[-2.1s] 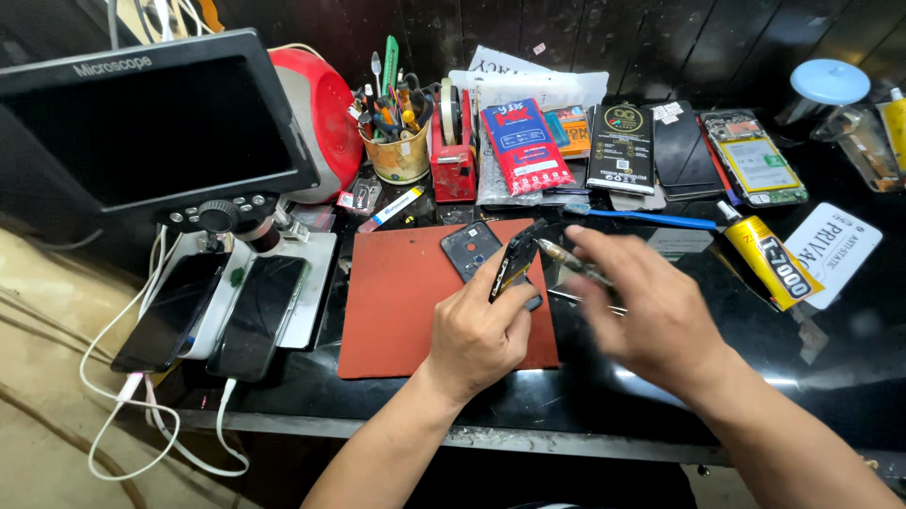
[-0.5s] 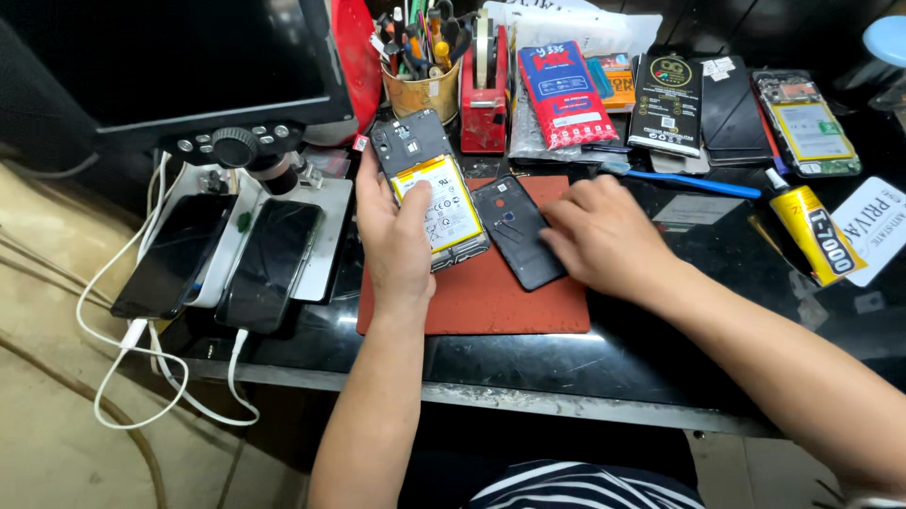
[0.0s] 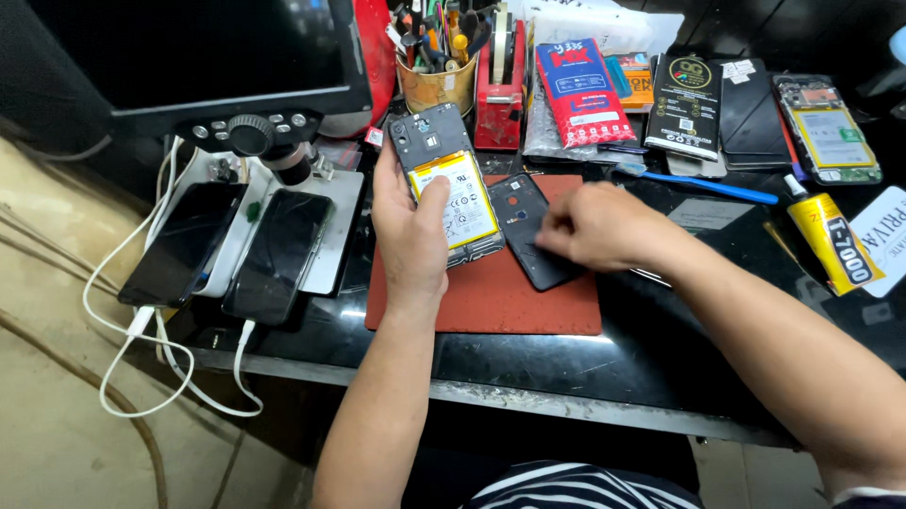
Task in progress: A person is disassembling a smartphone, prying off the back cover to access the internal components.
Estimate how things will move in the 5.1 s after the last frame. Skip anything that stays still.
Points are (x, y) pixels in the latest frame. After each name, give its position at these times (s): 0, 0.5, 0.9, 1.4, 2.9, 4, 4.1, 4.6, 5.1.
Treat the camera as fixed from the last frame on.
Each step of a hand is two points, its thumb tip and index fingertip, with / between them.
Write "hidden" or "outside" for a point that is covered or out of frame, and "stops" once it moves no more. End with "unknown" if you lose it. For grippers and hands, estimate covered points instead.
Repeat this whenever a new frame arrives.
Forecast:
black smartphone: (446, 185) (469, 187) (499, 195) (532, 209) (533, 206) (534, 218) (532, 222) (513, 226) (513, 229)
left hand: (448, 174)/(395, 127) (473, 183)/(431, 127) (503, 196)/(461, 140) (530, 216)/(501, 163) (530, 218)/(502, 162) (518, 203)/(503, 154) (518, 198)/(501, 156) (502, 196)/(478, 166) (505, 196)/(481, 167)
right hand: (542, 240)/(547, 239) (519, 221)/(521, 213) (560, 169)/(558, 152) (554, 173)/(577, 156) (552, 173)/(575, 163) (549, 181)/(589, 161) (544, 184)/(585, 158) (525, 197)/(525, 171) (525, 194)/(512, 169)

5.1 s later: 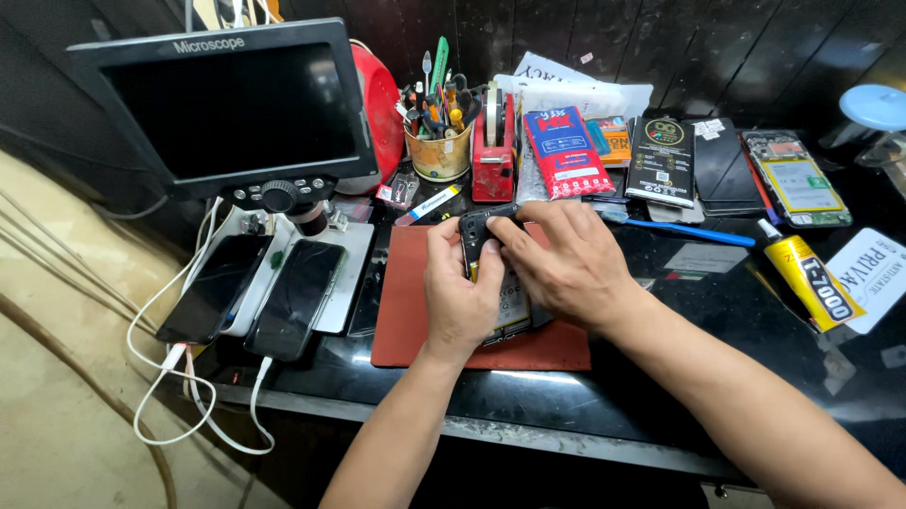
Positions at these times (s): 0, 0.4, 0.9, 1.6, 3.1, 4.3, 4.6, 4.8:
black smartphone: (498, 273) (491, 256) (502, 254) (432, 227) (521, 235) (501, 235) (563, 258) (570, 260)
black phone back cover: (542, 314) (542, 314) (542, 314) (524, 284) (534, 234) (512, 235) hidden hidden
left hand: (491, 244)/(471, 220) (469, 233)/(460, 208) (500, 242)/(482, 214) (393, 215)/(424, 201) (528, 246)/(495, 205) (526, 249)/(471, 203) (580, 288)/(528, 217) (583, 286)/(539, 225)
right hand: (505, 242)/(493, 222) (528, 228)/(520, 205) (524, 226)/(520, 228) (531, 323)/(553, 251) (547, 277)/(526, 224) (528, 292)/(525, 258) (576, 261)/(614, 194) (586, 262)/(590, 220)

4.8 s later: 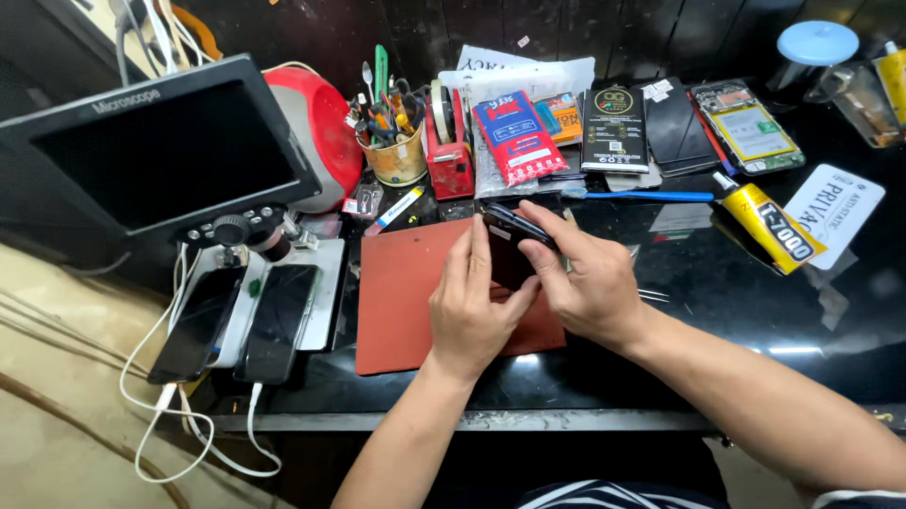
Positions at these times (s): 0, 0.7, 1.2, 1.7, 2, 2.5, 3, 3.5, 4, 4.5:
black smartphone: (517, 247) (496, 283) (517, 254) (529, 232) (526, 227) (508, 221) (496, 254) (514, 224) (517, 234) (524, 255)
black phone back cover: hidden hidden hidden hidden hidden hidden hidden hidden (513, 232) (522, 255)
left hand: (537, 270)/(481, 218) (473, 260)/(478, 239) (484, 262)/(500, 238) (485, 257)/(497, 238) (473, 247)/(485, 225) (447, 240)/(454, 216) (465, 244)/(475, 219) (483, 248)/(492, 224) (468, 257)/(489, 234) (484, 267)/(507, 253)
right hand: (531, 247)/(528, 206) (517, 263)/(504, 243) (557, 215)/(544, 192) (550, 210)/(555, 192) (554, 205)/(560, 191) (535, 233)/(541, 204) (505, 269)/(501, 240) (520, 232)/(519, 213) (543, 251)/(548, 173) (521, 290)/(512, 228)

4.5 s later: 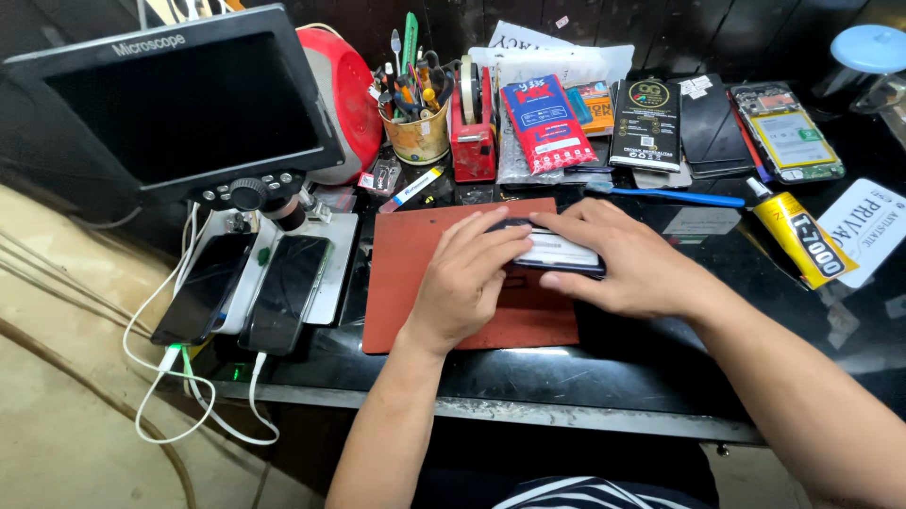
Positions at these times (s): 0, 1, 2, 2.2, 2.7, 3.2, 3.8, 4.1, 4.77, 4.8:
black smartphone: (548, 249) (511, 232) (508, 235) (505, 237) (503, 239) (503, 240) (510, 232) (527, 253) stops
black phone back cover: (548, 249) (511, 232) (508, 235) (505, 237) (503, 239) (503, 240) (510, 232) (527, 253) stops
left hand: (505, 257)/(531, 245) (465, 242)/(468, 212) (467, 243)/(466, 211) (467, 242)/(466, 212) (462, 244)/(465, 217) (466, 243)/(465, 214) (463, 229)/(470, 208) (478, 239)/(481, 203) (479, 239)/(486, 239) (482, 240)/(488, 242)
right hand: (542, 285)/(537, 219) (518, 278)/(547, 190) (514, 278)/(546, 196) (512, 277)/(545, 197) (513, 274)/(542, 204) (514, 273)/(541, 204) (508, 286)/(547, 195) (507, 285)/(539, 233) (522, 278)/(553, 240) (523, 277)/(554, 239)

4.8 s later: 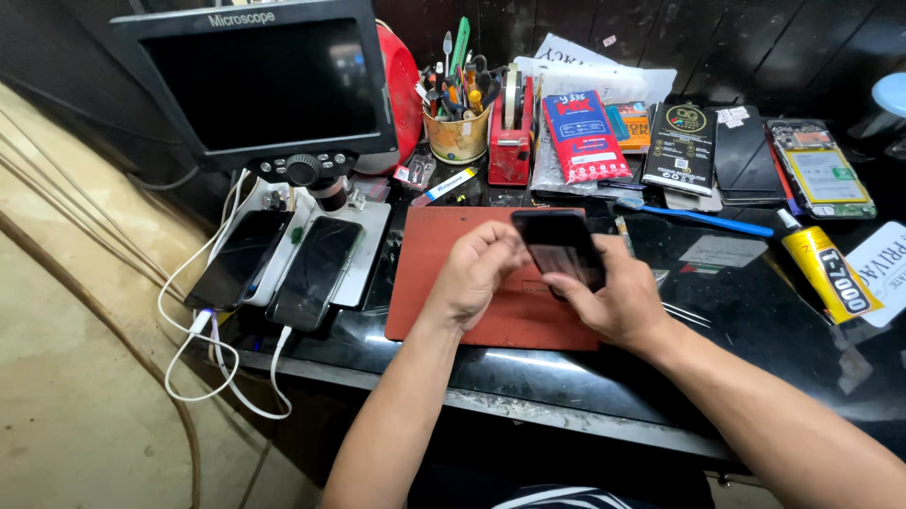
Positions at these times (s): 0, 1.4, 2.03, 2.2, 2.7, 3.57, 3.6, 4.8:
black smartphone: (561, 254) (567, 253) (644, 213) (663, 204) (648, 208) (649, 209) (639, 210) (561, 262)
black phone back cover: (561, 254) (567, 253) (644, 213) (666, 205) (652, 208) hidden hidden hidden
SIM card tray: (534, 287) (534, 287) (534, 287) (534, 287) (534, 287) hidden hidden (504, 249)
left hand: (517, 237)/(523, 239) (512, 228)/(517, 231) (542, 262)/(538, 261) (528, 257)/(529, 237) (505, 235)/(511, 231) (549, 285)/(539, 277) (548, 285)/(536, 280) (498, 259)/(495, 254)
right hand: (552, 278)/(586, 244) (554, 269)/(572, 245) (625, 218)/(633, 201) (664, 201)/(660, 187) (666, 197)/(638, 187) (693, 204)/(590, 187) (689, 203)/(589, 188) (565, 245)/(555, 212)

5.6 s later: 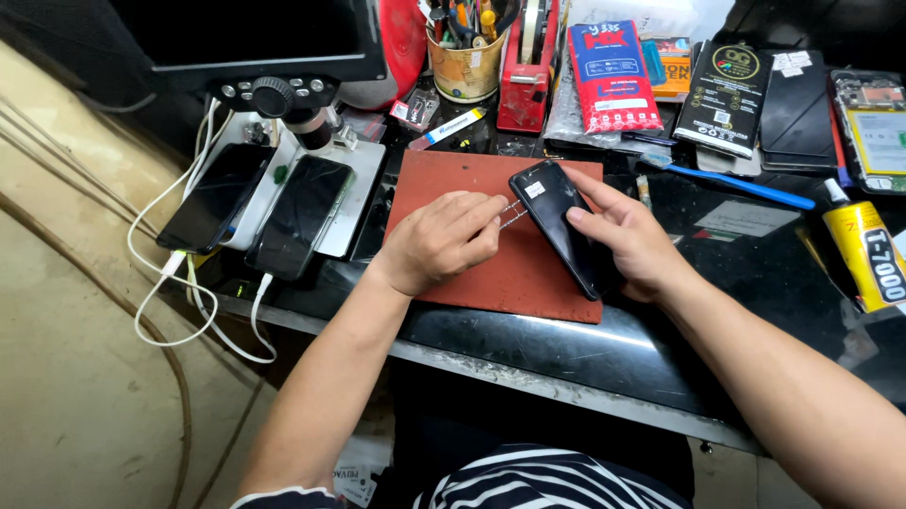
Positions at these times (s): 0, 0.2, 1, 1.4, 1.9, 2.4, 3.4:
black smartphone: (565, 228) (560, 231) (551, 234) (546, 240) (669, 177) outside hidden
left hand: (501, 234)/(496, 223) (497, 234)/(498, 222) (497, 222)/(501, 184) (500, 218)/(496, 188) (457, 180)/(465, 176) (469, 190)/(469, 137) (452, 178)/(457, 164)
right hand: (569, 212)/(565, 167) (567, 216)/(566, 166) (553, 223)/(557, 164) (544, 236)/(547, 171) (663, 166)/(687, 108) outside outside

